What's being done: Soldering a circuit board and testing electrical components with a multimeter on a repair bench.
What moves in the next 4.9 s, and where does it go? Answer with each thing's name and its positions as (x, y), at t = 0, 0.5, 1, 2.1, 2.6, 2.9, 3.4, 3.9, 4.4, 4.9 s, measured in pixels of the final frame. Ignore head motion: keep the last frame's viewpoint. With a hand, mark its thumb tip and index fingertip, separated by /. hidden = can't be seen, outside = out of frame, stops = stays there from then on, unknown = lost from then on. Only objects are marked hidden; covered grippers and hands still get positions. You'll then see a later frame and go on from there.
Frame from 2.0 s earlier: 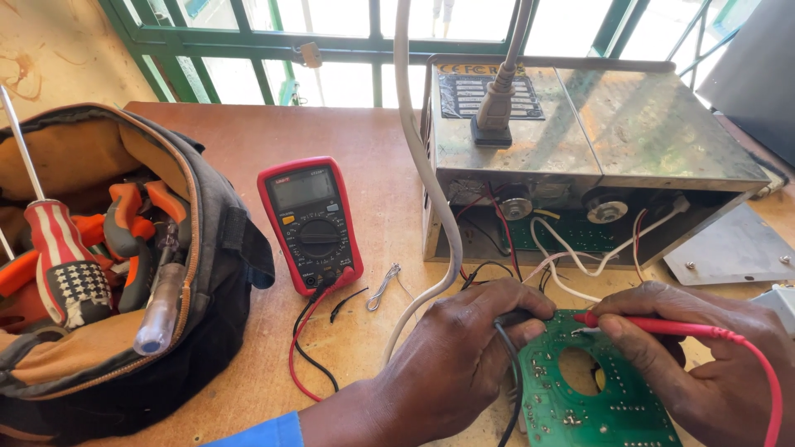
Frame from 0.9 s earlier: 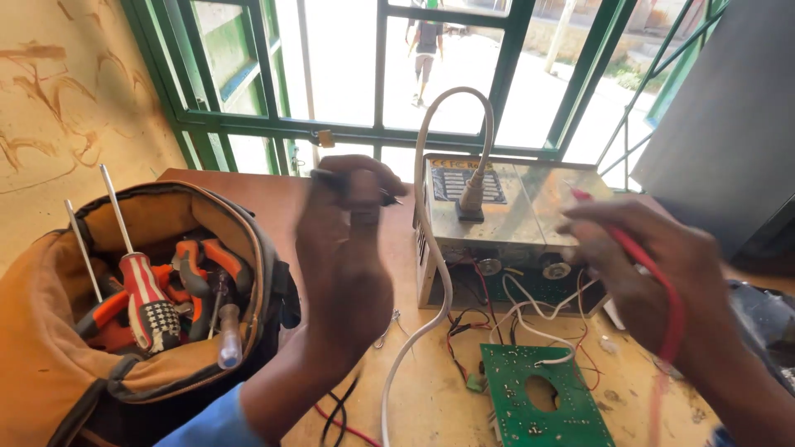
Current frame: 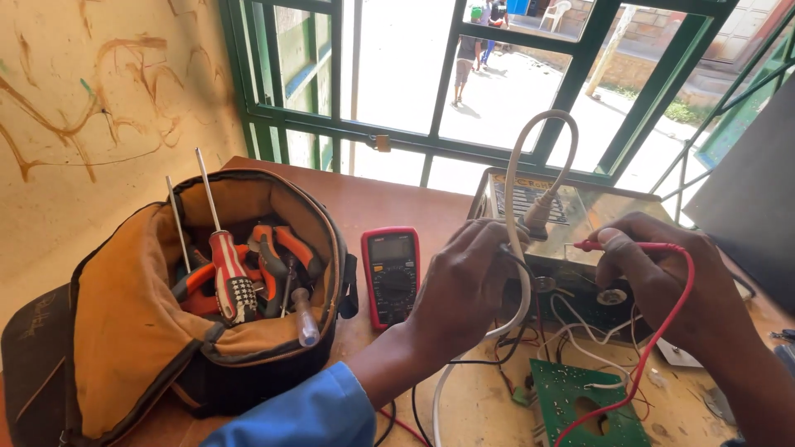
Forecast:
red multimeter probe: (611, 246) (596, 195) (566, 200) (557, 198) (606, 196) (564, 273) (548, 333) (515, 389) (526, 396) (519, 395)
black multimeter probe: (509, 252) (497, 239) (498, 265) (489, 269) (473, 248) (465, 265) (422, 315) (439, 365) (438, 374) (430, 346)
white power cord with connector: (538, 212) (538, 212) (540, 214) (537, 214) (577, 175) (527, 278) (474, 294) (485, 334) (486, 358) (490, 366)
left hand: (507, 248)/(514, 250) (489, 245)/(500, 232) (488, 258)/(504, 246) (490, 257)/(500, 244) (490, 231)/(477, 251) (517, 261)/(535, 305) (488, 306)/(481, 316) (502, 346)/(463, 347) (505, 376)/(450, 369) (497, 344)/(478, 357)
right hand: (610, 234)/(595, 279) (569, 207)/(564, 197) (537, 196)/(540, 212) (551, 190)/(550, 192) (573, 185)/(568, 194) (507, 290)/(521, 272) (526, 344)/(509, 317) (466, 385)/(469, 412) (467, 396)/(473, 369) (464, 398)/(463, 371)

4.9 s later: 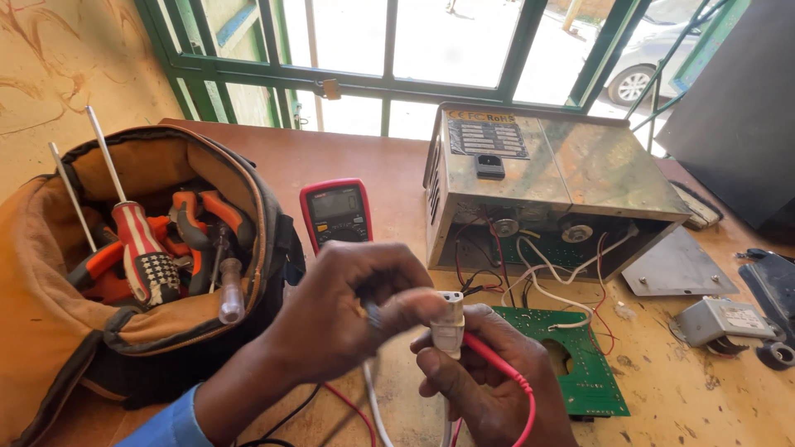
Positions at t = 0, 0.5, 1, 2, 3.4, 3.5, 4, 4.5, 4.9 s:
red multimeter probe: (482, 349) (471, 351) (469, 355) (529, 243) hidden hidden hidden (596, 263) (503, 376)
black multimeter probe: (370, 310) (355, 295) (372, 298) (376, 296) (395, 299) (395, 299) (398, 301) (392, 299) (399, 336)
white power cord with connector: (447, 323) (439, 329) (439, 325) (433, 312) (444, 315) (444, 314) (445, 319) (444, 312) (455, 320)
left hand: (444, 301)/(427, 316) (423, 269)/(418, 308) (434, 278)/(418, 323) (441, 278)/(439, 309) (450, 284)/(445, 312) (451, 284)/(445, 310) (451, 289)/(444, 315) (448, 284)/(441, 312) (471, 326)/(451, 326)
right hand: (422, 359)/(423, 329) (416, 362)/(412, 328) (414, 365)/(409, 316) (529, 258)/(546, 271) (490, 284)/(502, 252) (499, 267)/(512, 266) (509, 256)/(524, 274) (574, 234)/(546, 269) (451, 349)/(456, 340)

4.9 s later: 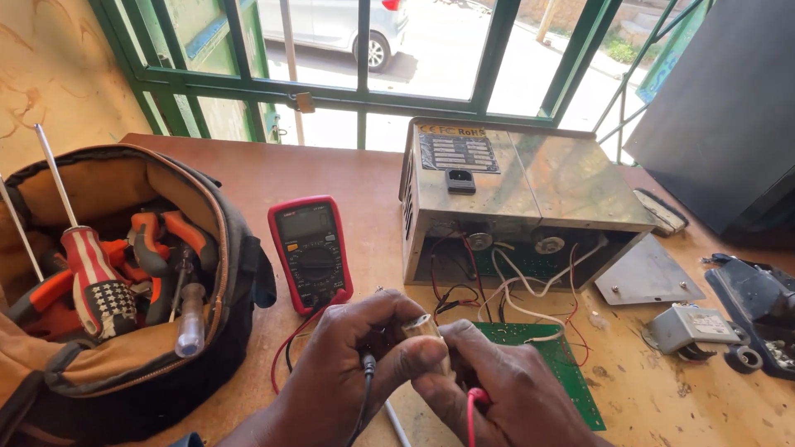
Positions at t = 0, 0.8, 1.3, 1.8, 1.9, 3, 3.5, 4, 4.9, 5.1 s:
red multimeter probe: (476, 396) (504, 385) (491, 413) (503, 419) (517, 424) hidden hidden (525, 383) hidden hidden
black multimeter probe: (369, 360) (260, 378) (259, 403) (317, 399) (359, 440) (457, 410) (481, 419) (504, 403) (475, 414) (476, 416)
white power cord with connector: (426, 340) (440, 381) (420, 410) (435, 399) (445, 411) (430, 395) (447, 405) (459, 398) (456, 421) (458, 421)
left hand: (442, 347)/(423, 346) (243, 297)/(350, 334) (287, 327)/(371, 389) (395, 401)/(404, 365) (422, 442)/(448, 333) (444, 426)/(454, 390) (463, 432)/(462, 396) (474, 427)/(462, 385) (472, 433)/(500, 393) (473, 435)/(492, 407)
right hand: (423, 371)/(429, 360) (427, 409)/(410, 366) (414, 440)/(396, 393) (424, 431)/(431, 407) (436, 415)/(424, 393) unknown

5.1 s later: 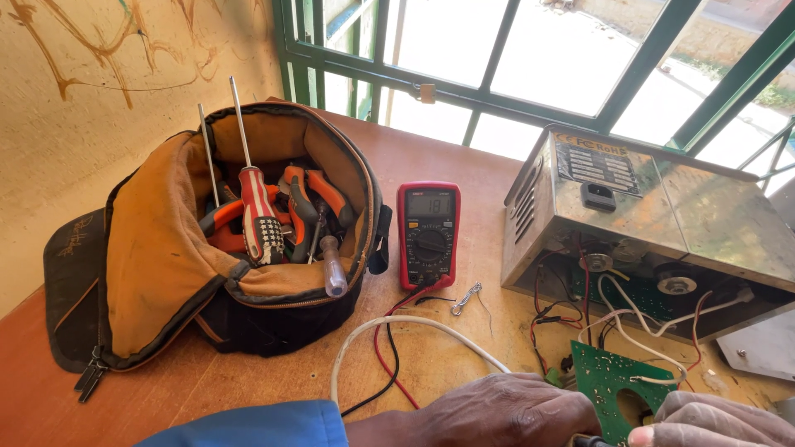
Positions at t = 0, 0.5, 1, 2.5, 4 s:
black multimeter probe: (591, 442) (588, 444) (589, 445) (596, 439) (616, 433)
white power cord with connector: (569, 441) (567, 444) (569, 444) (569, 436) (564, 418)
left hand: outside/(607, 439) outside/(600, 443) outside/(605, 441) outside/(580, 429) (594, 446)/(568, 416)
right hand: outside/(626, 422) outside/(631, 430) outside/(627, 439) outside/(609, 398) (574, 426)/(579, 384)

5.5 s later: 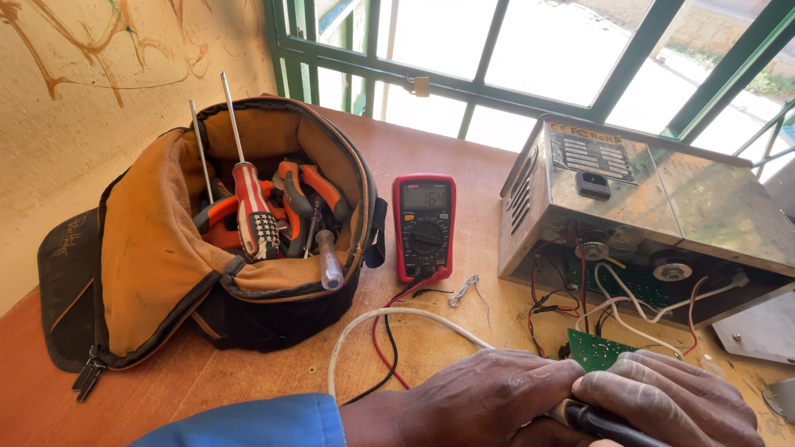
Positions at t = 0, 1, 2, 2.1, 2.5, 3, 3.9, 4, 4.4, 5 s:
black multimeter probe: (615, 427) (604, 432) (606, 436) (607, 443) outside outside outside outside outside outside
white power cord with connector: (562, 411) (565, 418) (563, 418) (559, 419) (553, 425) (542, 422) stops
left hand: (589, 435)/(563, 411) (588, 438)/(553, 412) (588, 444)/(558, 410) outside/(546, 414) outside/(552, 424) (572, 446)/(544, 419) (574, 446)/(536, 415) (576, 444)/(534, 417) (573, 440)/(538, 416) (573, 437)/(533, 416)
right hand: (563, 414)/(575, 379) outside/(586, 390) outside/(588, 386) outside/(581, 390) (590, 443)/(580, 406) outside/(571, 408) outside/(564, 406) (577, 446)/(567, 408) outside/(569, 398) outside/(569, 406)

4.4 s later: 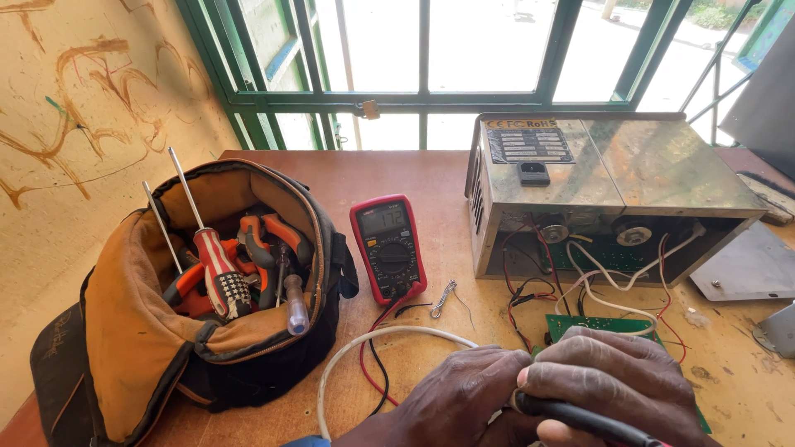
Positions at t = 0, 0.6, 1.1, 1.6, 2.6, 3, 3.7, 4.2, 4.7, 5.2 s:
red multimeter probe: hidden hidden (629, 417) (607, 437) (577, 368) (525, 394) (718, 261) (659, 276) (666, 281) (715, 284)
black multimeter probe: (584, 418) (571, 423) (572, 420) (585, 410) (528, 322) (476, 332) (475, 357) (519, 406) (523, 426) (482, 408)
white power cord with connector: (518, 401) (518, 402) (523, 397) (514, 395) (484, 373) (488, 403) (494, 423) outside outside outside
left hand: (542, 419)/(518, 402) (545, 416)/(514, 402) (554, 421)/(528, 393) (550, 415)/(513, 398) (521, 395)/(527, 357) (500, 341)/(509, 347) (523, 363)/(494, 387) (566, 416)/(543, 411) (577, 439)/(542, 421) (537, 402)/(538, 392)
right hand: (533, 428)/(528, 379) (524, 437)/(530, 387) outside/(573, 363) (528, 414)/(523, 370) (548, 353)/(554, 351) (501, 371)/(526, 375) (739, 234)/(661, 249) (610, 266)/(607, 265) (619, 265)/(618, 264) (660, 252)/(655, 248)

